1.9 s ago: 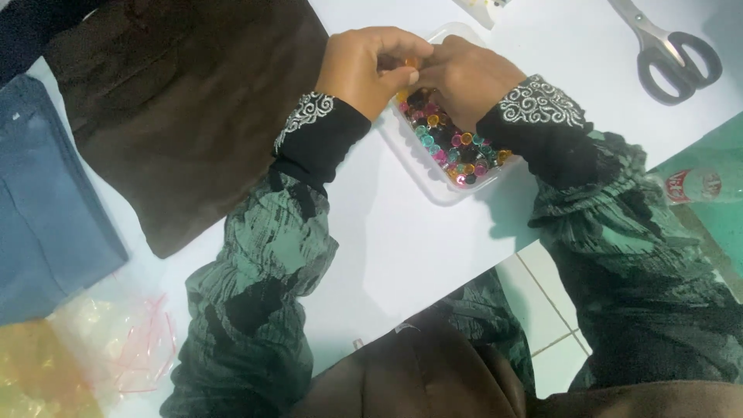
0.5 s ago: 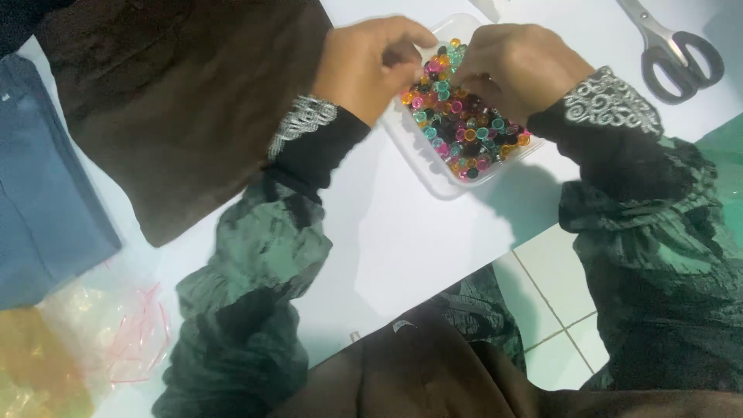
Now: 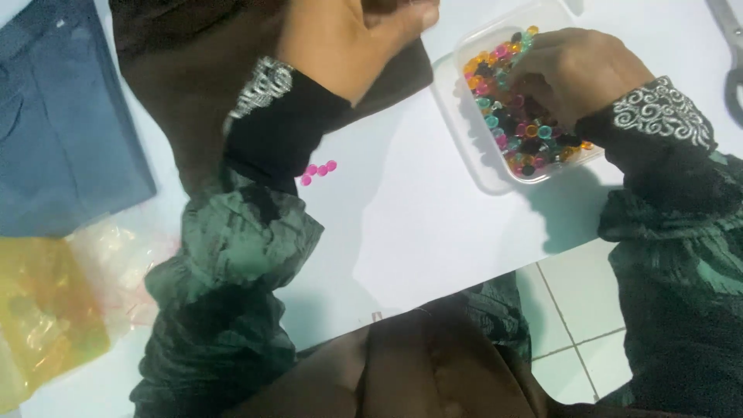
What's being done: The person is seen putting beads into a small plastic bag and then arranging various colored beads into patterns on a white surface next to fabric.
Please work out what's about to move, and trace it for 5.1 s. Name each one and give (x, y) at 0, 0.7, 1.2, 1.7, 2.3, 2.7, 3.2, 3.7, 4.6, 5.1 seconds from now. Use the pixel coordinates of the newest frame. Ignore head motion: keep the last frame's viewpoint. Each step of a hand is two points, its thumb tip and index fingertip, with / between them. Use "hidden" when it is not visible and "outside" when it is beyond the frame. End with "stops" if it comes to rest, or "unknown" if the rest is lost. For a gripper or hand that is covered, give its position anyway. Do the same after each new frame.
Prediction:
pink beads: (318, 172) (318, 172) (318, 172) (318, 172) (318, 172) (318, 172) (318, 172) (311, 170) stops
left hand: (435, 15)/(427, 9) (508, 108)/(503, 105) (498, 101)/(500, 100) (514, 78)/(512, 81) (497, 123)/(499, 118) (500, 126)/(492, 131) (504, 97)/(506, 88) (341, 155)/(338, 140) (284, 177)/(281, 160) (294, 190)/(265, 143)
right hand: (525, 82)/(515, 95) (531, 91)/(524, 83) (519, 93)/(524, 90) (533, 90)/(535, 88) (508, 95)/(512, 94) (553, 109)/(545, 103) (511, 155)/(510, 154) (548, 117)/(541, 97) (305, 160)/(295, 154) (316, 170)/(293, 142)

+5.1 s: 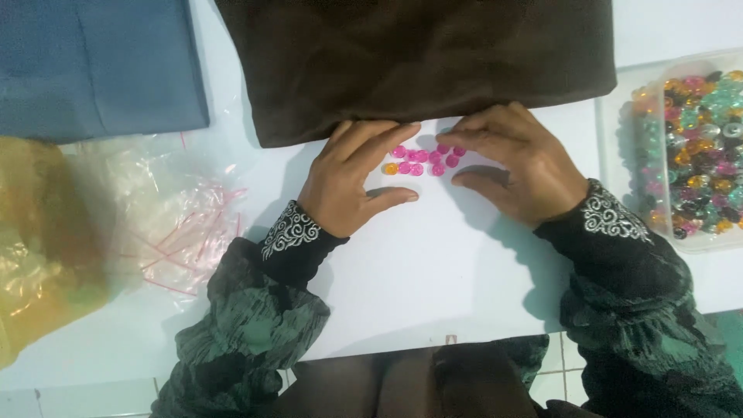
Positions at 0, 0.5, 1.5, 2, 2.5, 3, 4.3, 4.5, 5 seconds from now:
left hand: (419, 192)/(415, 129) (412, 213)/(410, 121) (693, 222)/outside (695, 133)/(683, 156) (703, 135)/(700, 153) outside (411, 169)/(410, 163) (408, 172)/(404, 163) (405, 175)/(397, 169)
right hand: (453, 176)/(444, 136) (410, 187)/(403, 166) outside outside outside outside (481, 155)/(480, 141) (472, 160)/(473, 138) (445, 166)/(440, 152)

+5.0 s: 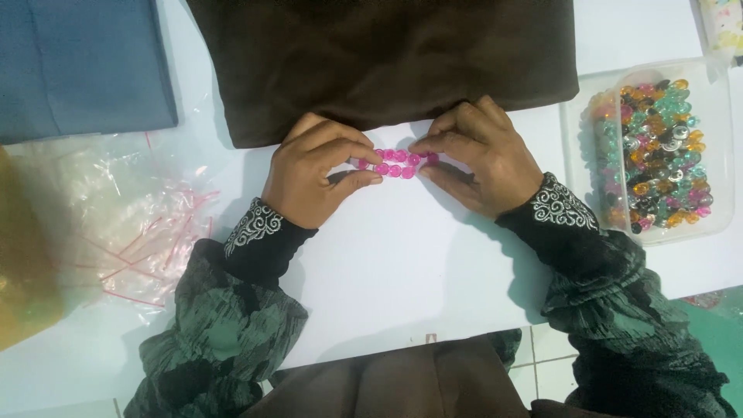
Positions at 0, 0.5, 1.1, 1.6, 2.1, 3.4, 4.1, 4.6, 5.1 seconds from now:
pink beads: (398, 163) (390, 164) (382, 162) (368, 163) (378, 164) (470, 167) stops
left hand: (384, 171)/(376, 165) (381, 173)/(375, 158) (381, 182)/(374, 144) (383, 184)/(374, 140) (381, 190)/(375, 131) (380, 189)/(393, 123) (527, 243)/(544, 181) (674, 241)/(665, 209) (669, 194)/(664, 174)
right hand: (422, 162)/(418, 149) (424, 171)/(424, 158) (424, 168)/(423, 163) (388, 160)/(388, 161) (404, 163)/(402, 152) (365, 201)/(366, 193) (592, 245)/(575, 232) (692, 214)/(672, 194) (681, 173)/(674, 145)

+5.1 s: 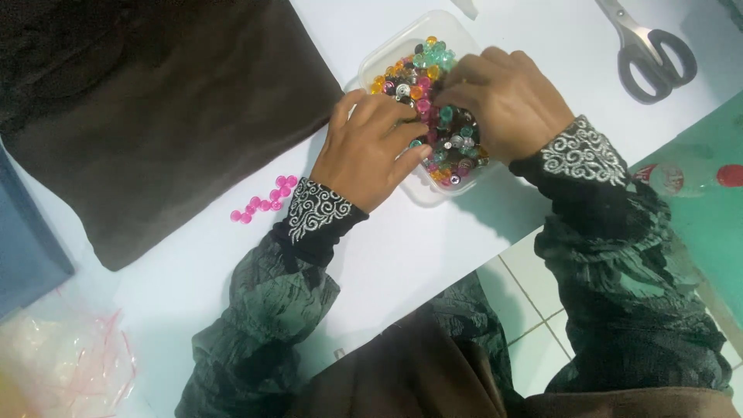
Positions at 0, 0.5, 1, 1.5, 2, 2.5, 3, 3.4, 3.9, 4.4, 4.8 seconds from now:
left hand: (426, 146)/(424, 129) (399, 79)/(422, 68) (406, 83)/(417, 92) (420, 64)/(433, 53) (414, 84)/(424, 81) (438, 101)/(441, 89) (460, 115)/(464, 114) (450, 73)/(462, 68) (452, 76)/(456, 64) (445, 90)/(448, 79) (427, 90)/(433, 76)
right hand: (468, 112)/(439, 95) (466, 63)/(453, 53) (456, 73)/(443, 72) (453, 86)/(443, 82) (447, 95)/(428, 92) (471, 82)/(459, 81) (493, 86)/(481, 64) (500, 75)/(480, 48) (494, 59)/(474, 40) (476, 84)/(474, 73) (466, 93)/(470, 86)

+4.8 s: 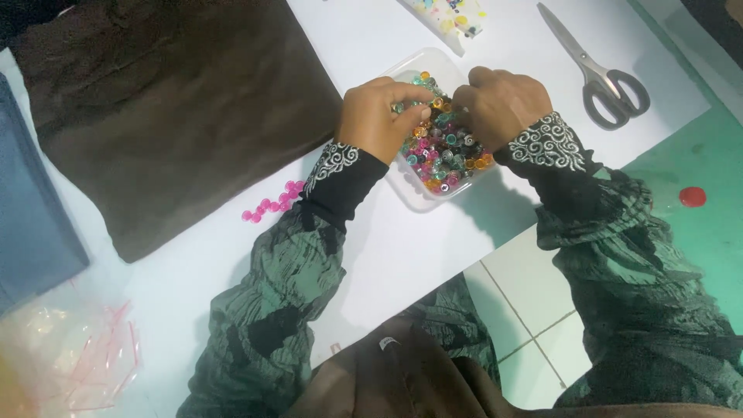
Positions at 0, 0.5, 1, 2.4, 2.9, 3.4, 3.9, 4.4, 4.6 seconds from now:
teal beads: hidden (274, 186) hidden (225, 259) (223, 257) (221, 255) stops
left hand: (424, 108)/(429, 96) (293, 187)/(292, 173) (213, 243)/(216, 232) (253, 248)/(214, 222) (267, 220)/(234, 223) (239, 238)/(217, 238) (243, 247)/(214, 232) (237, 237)/(227, 236) (240, 241)/(233, 232)
right hand: (457, 114)/(461, 108) (458, 107)/(463, 99) (259, 245)/(252, 237) (238, 238)/(232, 217) (247, 197)/(235, 202) (254, 230)/(232, 203) (244, 230)/(236, 218) (247, 213)/(247, 211) (244, 225)/(248, 209)

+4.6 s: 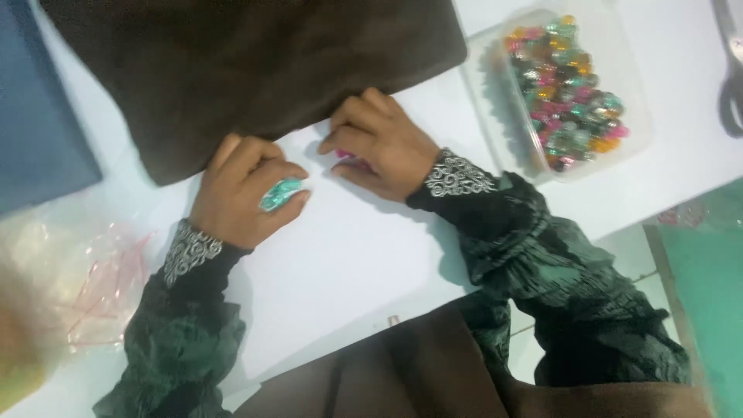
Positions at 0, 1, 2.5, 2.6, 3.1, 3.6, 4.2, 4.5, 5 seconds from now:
pink beads: (352, 158) (366, 134) stops
teal beads: (280, 193) (286, 190) (263, 190) (264, 189) (260, 186) (265, 188) (265, 182) stops
left hand: (309, 187)/(301, 175) (518, 97)/(521, 123) (222, 193)/(220, 166) (219, 191)/(217, 164) (208, 190)/(205, 161) (201, 188)/(201, 161) (202, 188)/(201, 161) (206, 183)/(209, 157) (416, 165)/(418, 142)
right hand: (323, 169)/(327, 150) (576, 95)/(584, 112) (281, 193)/(263, 173) (281, 196)/(264, 177) (271, 173)/(258, 162) (256, 173)/(237, 179) (257, 192)/(244, 190) (244, 188)/(240, 183) (529, 116)/(522, 110)

